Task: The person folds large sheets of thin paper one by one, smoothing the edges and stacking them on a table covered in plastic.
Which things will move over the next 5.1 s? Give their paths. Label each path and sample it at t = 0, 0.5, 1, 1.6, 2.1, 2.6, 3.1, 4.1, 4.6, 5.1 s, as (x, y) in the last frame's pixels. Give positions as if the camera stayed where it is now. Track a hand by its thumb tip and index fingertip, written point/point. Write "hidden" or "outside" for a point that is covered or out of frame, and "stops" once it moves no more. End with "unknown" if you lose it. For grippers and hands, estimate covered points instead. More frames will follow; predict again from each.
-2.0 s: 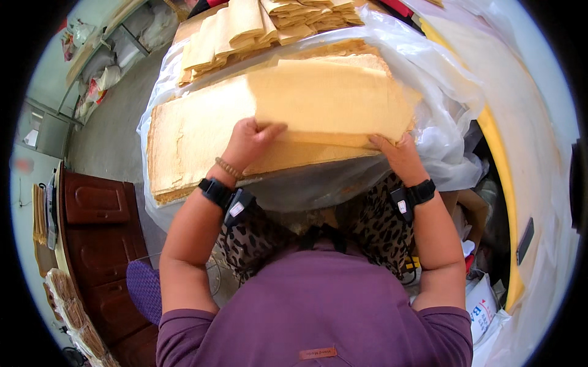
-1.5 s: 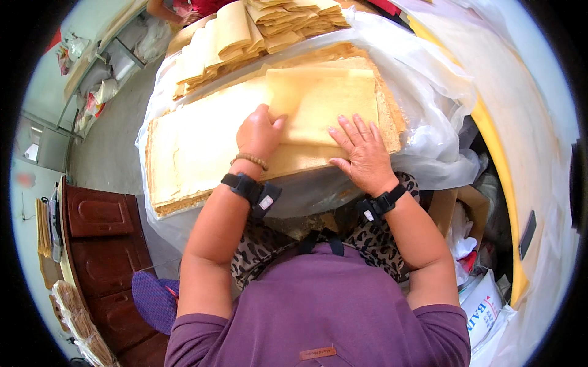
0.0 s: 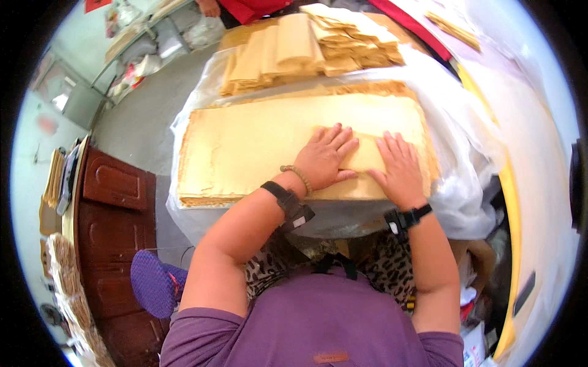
thin yellow paper sheet: (360, 152) (275, 21) (315, 54) stops
thin yellow paper sheet: (285, 142) (285, 142) (285, 142) (285, 142) (347, 155) (347, 156) (355, 157) (328, 153) (327, 152) (347, 154)
left hand: (352, 170)/(352, 137) (256, 63)/(260, 44) (312, 96)/(310, 78) (382, 194)/(390, 167) (383, 188)/(389, 172) (385, 183)/(387, 177) (399, 188)/(398, 180) (385, 128)/(383, 131) (375, 140)/(372, 146) (390, 179)/(400, 176)
right hand: (368, 169)/(379, 139) (454, 180)/(454, 167) (429, 206)/(420, 202) (408, 192)/(408, 181) (417, 189)/(412, 179) (421, 184)/(409, 179) (425, 182)/(411, 176) (410, 179)/(403, 175) (403, 183)/(395, 180) (409, 180)/(398, 177)

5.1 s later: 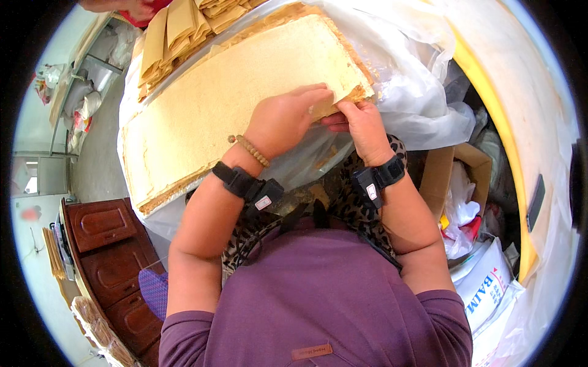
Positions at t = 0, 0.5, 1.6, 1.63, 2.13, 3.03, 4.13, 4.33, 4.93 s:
thin yellow paper sheet: (239, 99) (234, 99) (232, 86) (233, 87) (229, 84) (236, 70) (229, 100) (226, 107) (220, 109)
left hand: (311, 105)/(323, 97) (294, 119)/(299, 108) (307, 97)/(307, 97) (308, 99)/(307, 99) (301, 104)/(304, 101) (308, 112)/(297, 112) (304, 96)/(288, 72) (304, 108)/(293, 81) (275, 72)/(271, 75)
right hand: (338, 98)/(327, 100) (333, 87)/(328, 89) (336, 99)/(323, 109) (336, 99)/(323, 109) (336, 97)/(323, 105) (337, 94)/(325, 98) (319, 103)/(310, 114) (328, 100)/(317, 109) (340, 101)/(327, 113)

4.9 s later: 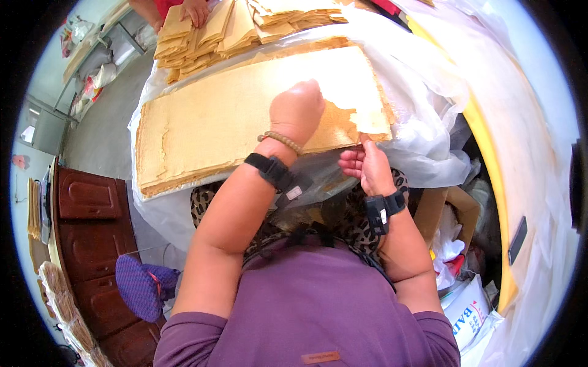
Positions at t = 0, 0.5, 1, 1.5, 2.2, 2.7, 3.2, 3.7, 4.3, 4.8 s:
thin yellow paper sheet: (257, 112) (263, 111) (265, 103) (261, 110) (220, 87) (215, 117) (203, 121) (185, 109) (208, 102) (231, 120)
left hand: (318, 94)/(313, 95) (342, 117)/(344, 110) (334, 99)/(330, 95) (324, 93)/(323, 94) (220, 98)/(222, 90) (191, 127)/(199, 135) (183, 157)/(176, 168) (179, 122)/(177, 117) (236, 126)/(237, 115) (187, 173)/(188, 180)
right hand: (365, 132)/(350, 141) (371, 121)/(361, 123) (351, 111)/(344, 105) (324, 81)/(327, 71) (335, 79)/(343, 66) (265, 98)/(277, 111) (245, 108)/(250, 117) (233, 115)/(235, 105) (269, 65)/(258, 77) (266, 121)/(273, 93)

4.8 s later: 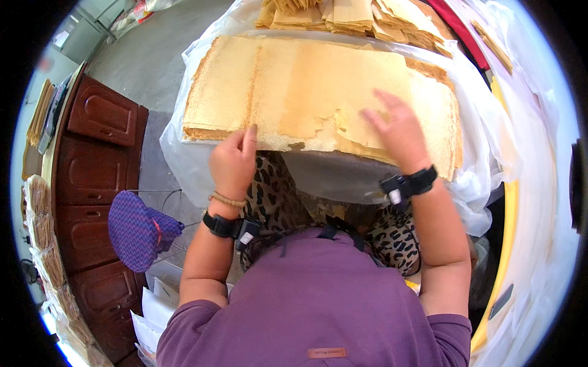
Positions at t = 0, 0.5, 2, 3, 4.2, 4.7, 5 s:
thin yellow paper sheet: (331, 96) (345, 91) (298, 91) (375, 87) (340, 91) (324, 82) (329, 72)
left hand: (257, 130)/(252, 138) (268, 139)/(264, 163) (224, 102)/(199, 89) (277, 15)/(283, 17) (316, 115)/(312, 116) (300, 86)/(294, 101) (332, 118)/(317, 79)
right hand: (364, 114)/(377, 91) (399, 105)/(394, 104) (342, 107)/(353, 81) (400, 178)/(373, 177) (379, 163)/(369, 140) (344, 107)/(342, 83) (340, 105)/(341, 83)

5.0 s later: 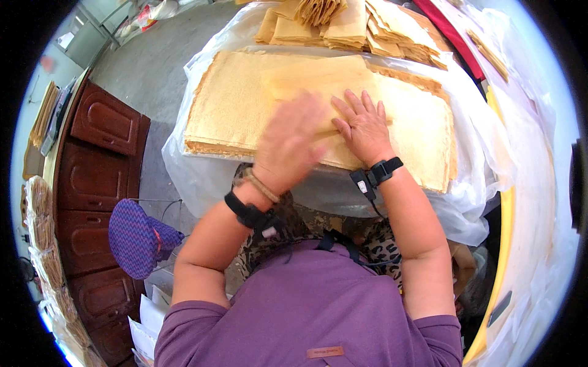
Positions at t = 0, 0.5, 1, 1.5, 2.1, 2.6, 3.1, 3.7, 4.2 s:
thin yellow paper sheet: (323, 89) (323, 90) (317, 122) (327, 114) (311, 116) (294, 9) (303, 20) stops
left hand: (325, 135)/(311, 97) (305, 128)/(309, 110) (273, 128)/(272, 130) (308, 106)/(290, 81) (290, 138)/(285, 103) (257, 38)/(259, 26) (326, 66)/(319, 56) (385, 175)/(395, 158) (391, 174)/(403, 163)
right hand: (335, 120)/(336, 99) (359, 121)/(356, 100) (374, 121)/(370, 124) (364, 108)/(372, 117) (330, 126)/(340, 99) (383, 135)/(389, 114) (383, 136)/(389, 115) (435, 202)/(428, 190) (445, 198)/(438, 189)

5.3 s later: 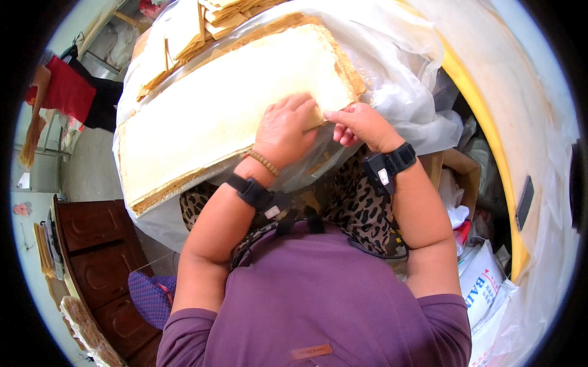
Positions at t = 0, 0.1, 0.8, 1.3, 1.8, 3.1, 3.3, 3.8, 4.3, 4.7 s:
thin yellow paper sheet: (234, 103) (235, 103) (229, 108) (225, 111) (223, 111) (227, 110) (226, 110) (227, 110) (207, 116) (194, 83)
left hand: (312, 127)/(314, 105) (307, 132)/(311, 107) (305, 123)/(308, 110) (308, 118)/(308, 108) (308, 117)/(306, 113) (307, 115)/(305, 116) (305, 115)/(305, 113) (307, 107)/(303, 104) (285, 80)/(276, 82) (180, 92)/(183, 88)
right hand: (329, 107)/(333, 124) (324, 112)/(329, 127) (317, 118)/(317, 114) (319, 113)/(316, 117) (318, 117)/(318, 115) (320, 117)/(322, 110) (315, 116)/(320, 111) (329, 111)/(331, 104) (307, 117)/(317, 100) (283, 96)/(291, 74)

